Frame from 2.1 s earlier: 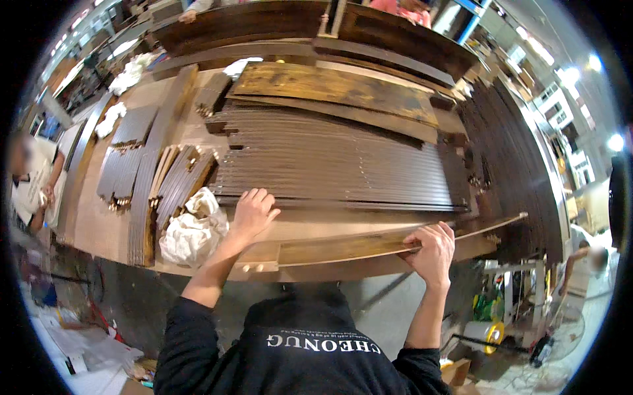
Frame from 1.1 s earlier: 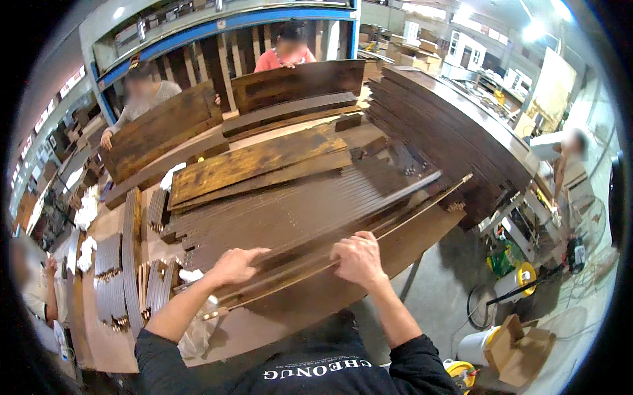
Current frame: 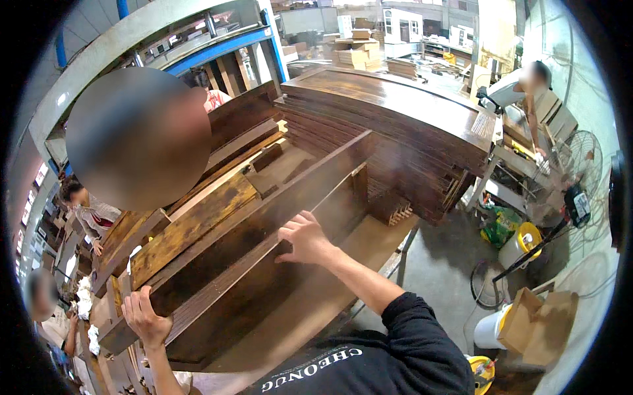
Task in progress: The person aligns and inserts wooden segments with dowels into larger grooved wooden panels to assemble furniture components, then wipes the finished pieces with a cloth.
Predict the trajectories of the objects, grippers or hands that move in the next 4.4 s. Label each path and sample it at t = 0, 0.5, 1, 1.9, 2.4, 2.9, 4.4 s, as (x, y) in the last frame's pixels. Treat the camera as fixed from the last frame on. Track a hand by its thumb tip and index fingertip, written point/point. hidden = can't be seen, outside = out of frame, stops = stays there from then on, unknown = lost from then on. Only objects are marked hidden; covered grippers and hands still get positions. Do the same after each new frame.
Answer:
dark stained framed wooden panel: (277, 278) (279, 275) (279, 277) (281, 265) (276, 273) (260, 277) (201, 336)
long grooved dark wooden rail: (247, 232) (254, 227) (256, 230) (260, 235) (253, 241) (241, 251) (161, 329)
left hand: (158, 305)/(146, 289) (156, 318)/(146, 295) (159, 311)/(141, 295) (180, 317)/(153, 305) (193, 321)/(166, 307) (212, 308)/(187, 297) (154, 349)/(142, 341)
right hand: (278, 261)/(283, 238) (277, 263)/(280, 240) (277, 265)/(278, 241) (354, 139)/(348, 148) (340, 153)/(338, 152) (292, 162)/(295, 176) (152, 334)/(157, 315)

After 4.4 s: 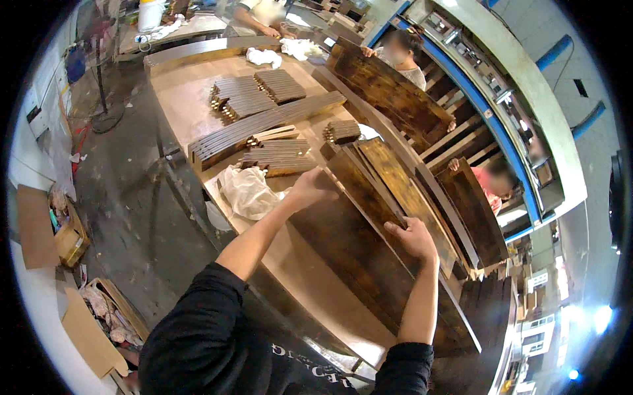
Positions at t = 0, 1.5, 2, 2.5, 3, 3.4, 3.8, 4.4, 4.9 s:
dark stained framed wooden panel: (361, 262) (364, 253) (369, 261) (381, 281) (348, 322) (332, 322) (336, 318) (388, 321) (382, 320)
long grooved dark wooden rail: (388, 235) (384, 230) (395, 243) (405, 270) (337, 352) (313, 353) (314, 346) (387, 349) (405, 350)
left hand: (336, 197)/(333, 172) (324, 196)/(319, 178) (279, 212)/(281, 198) (353, 197)/(361, 168) (278, 309)/(297, 307) (308, 305)/(322, 286) (338, 292)/(351, 265) (384, 305)/(396, 280) (372, 309)/(377, 289)
right hand: (387, 227)/(394, 226) (441, 196)/(459, 167) (367, 232)/(383, 211) (412, 291)/(424, 271) (393, 394)/(395, 387) (348, 375)/(343, 369) (350, 373)/(347, 365) (379, 366)/(382, 364) (405, 366)/(421, 367)

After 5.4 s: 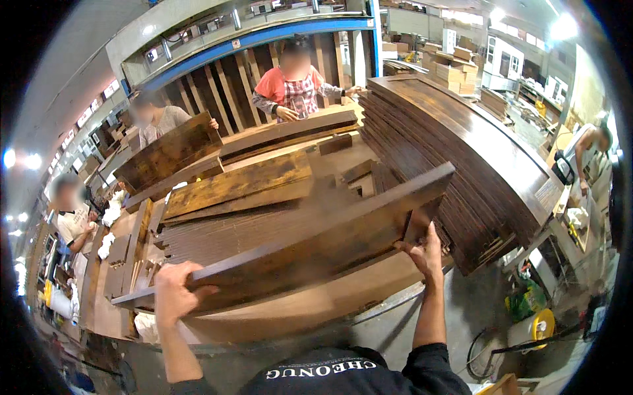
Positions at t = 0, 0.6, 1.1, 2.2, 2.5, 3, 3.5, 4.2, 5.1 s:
dark stained framed wooden panel: (302, 259) (300, 292) (280, 279) (283, 267) (286, 255) (288, 267) (289, 278) (277, 275) (280, 286)
long grooved dark wooden rail: (307, 281) hidden hidden (291, 288) (289, 273) hidden hidden hidden hidden
left hand: (220, 291)/(201, 279) (245, 301)/(236, 300) (270, 279)/(250, 260) (344, 244)/(337, 226) (259, 259)/(247, 229) (289, 264)/(274, 240) (335, 262)/(313, 244) (341, 256)/(337, 237) (220, 295)/(190, 284)
right hand: (395, 247)/(415, 219) (391, 257)/(402, 240) (397, 256)/(417, 234) (425, 250)/(444, 235) (377, 254)/(403, 218) (387, 266)/(401, 240) (379, 278)/(390, 262) (387, 252)/(409, 226) (411, 251)/(430, 235)

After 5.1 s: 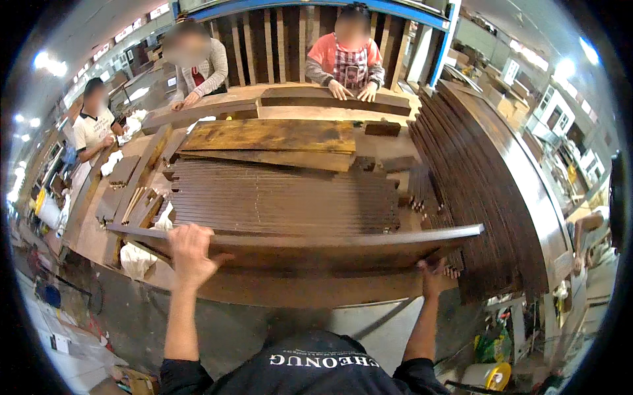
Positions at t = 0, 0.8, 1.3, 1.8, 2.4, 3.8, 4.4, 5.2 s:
dark stained framed wooden panel: (297, 257) (274, 251) (268, 243) (299, 254) (296, 250) (308, 251) (213, 293) (233, 227)
long grooved dark wooden rail: hidden (274, 277) (270, 269) (296, 274) (295, 271) hidden (215, 271) (235, 246)
left hand: (235, 252)/(204, 231) (247, 235)/(229, 213) (242, 236)/(224, 214) (238, 243)/(215, 220) (250, 248)/(232, 224) (299, 255)/(279, 230) (208, 311)/(204, 311) (153, 259)/(146, 254)
right hand: (427, 263)/(447, 254) (425, 260)/(446, 251) (426, 259)/(449, 249) (415, 274)/(443, 259) (402, 271)/(432, 252) (414, 263)/(432, 253) (433, 304)/(469, 281) (275, 222)/(288, 196)

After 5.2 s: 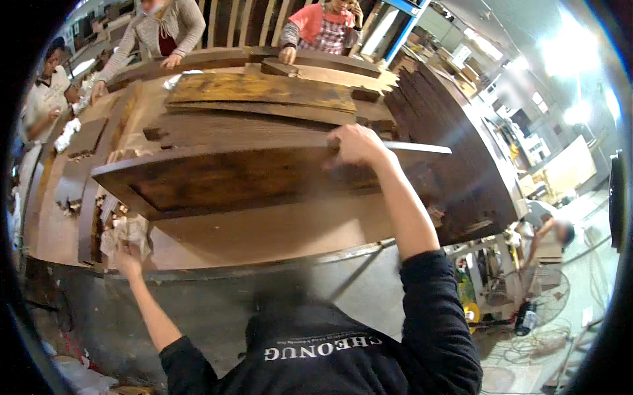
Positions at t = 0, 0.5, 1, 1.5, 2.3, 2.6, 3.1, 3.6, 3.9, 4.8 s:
dark stained framed wooden panel: (272, 180) (296, 171) (310, 157) (309, 157) (341, 162) (344, 160) (353, 164) (347, 165) (342, 166) (314, 180)
long grooved dark wooden rail: (275, 201) (299, 198) (308, 191) (310, 194) (343, 196) (345, 196) (355, 192) (351, 194) (345, 196) (320, 215)
crumpled white cloth: (127, 237) (138, 238) (315, 208) (349, 206) (359, 214) (346, 224) (359, 215) (346, 221) (357, 212) (264, 240)
left hand: (133, 245)/(123, 240) (157, 237)/(146, 240) (338, 212)/(330, 206) (367, 216)/(371, 205) (386, 214)/(376, 214) (373, 225)/(365, 225) (375, 220)/(371, 221) (364, 225)/(353, 221) (374, 225)/(367, 218) (287, 222)/(272, 219)
right hand: (329, 170)/(334, 147) (403, 164)/(411, 143) (371, 144)/(376, 122) (363, 143)/(366, 122) (363, 157)/(370, 138) (361, 161)/(369, 141) (368, 160)/(377, 141) (371, 156)/(380, 138) (372, 156)/(382, 138) (373, 156)/(379, 133)

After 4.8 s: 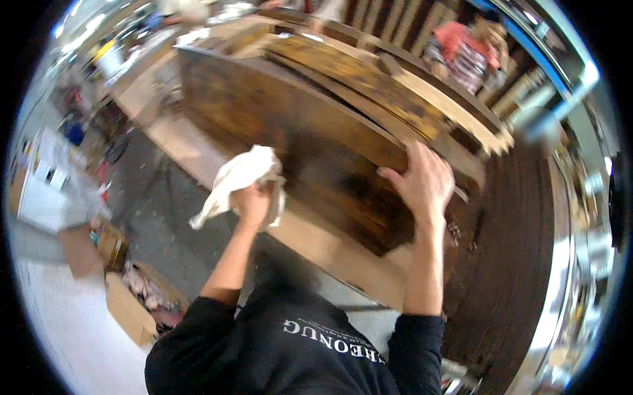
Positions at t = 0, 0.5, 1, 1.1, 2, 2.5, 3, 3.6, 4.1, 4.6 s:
dark stained framed wooden panel: (297, 153) (285, 130) (267, 125) (247, 122) (252, 204) (263, 213) (261, 223) (271, 218) (261, 212) (351, 163)
long grooved dark wooden rail: (280, 188) (266, 170) (250, 158) (231, 151) (278, 169) (288, 173) (284, 179) (294, 182) (281, 180) (402, 102)
crumpled white cloth: (242, 183) (159, 130) (147, 111) (150, 112) (184, 113) (179, 105) (335, 252) (300, 234) (176, 112) (176, 112)
left hand: (274, 186)/(265, 174) (211, 131)/(224, 130) (197, 143)/(179, 126) (202, 141)/(187, 123) (193, 131)/(192, 118) (185, 109)/(181, 100) (345, 243)/(365, 239) (284, 222)/(298, 212) (238, 159)/(243, 139) (209, 70)/(203, 38)
right hand: (388, 173)/(410, 150) (402, 185)/(434, 160) (371, 194)/(405, 169) (324, 169)/(355, 146) (254, 268)/(258, 245) (273, 268)/(278, 262) (280, 286)/(283, 275) (288, 290)/(289, 282) (297, 295)/(298, 282) (361, 251)/(360, 231)

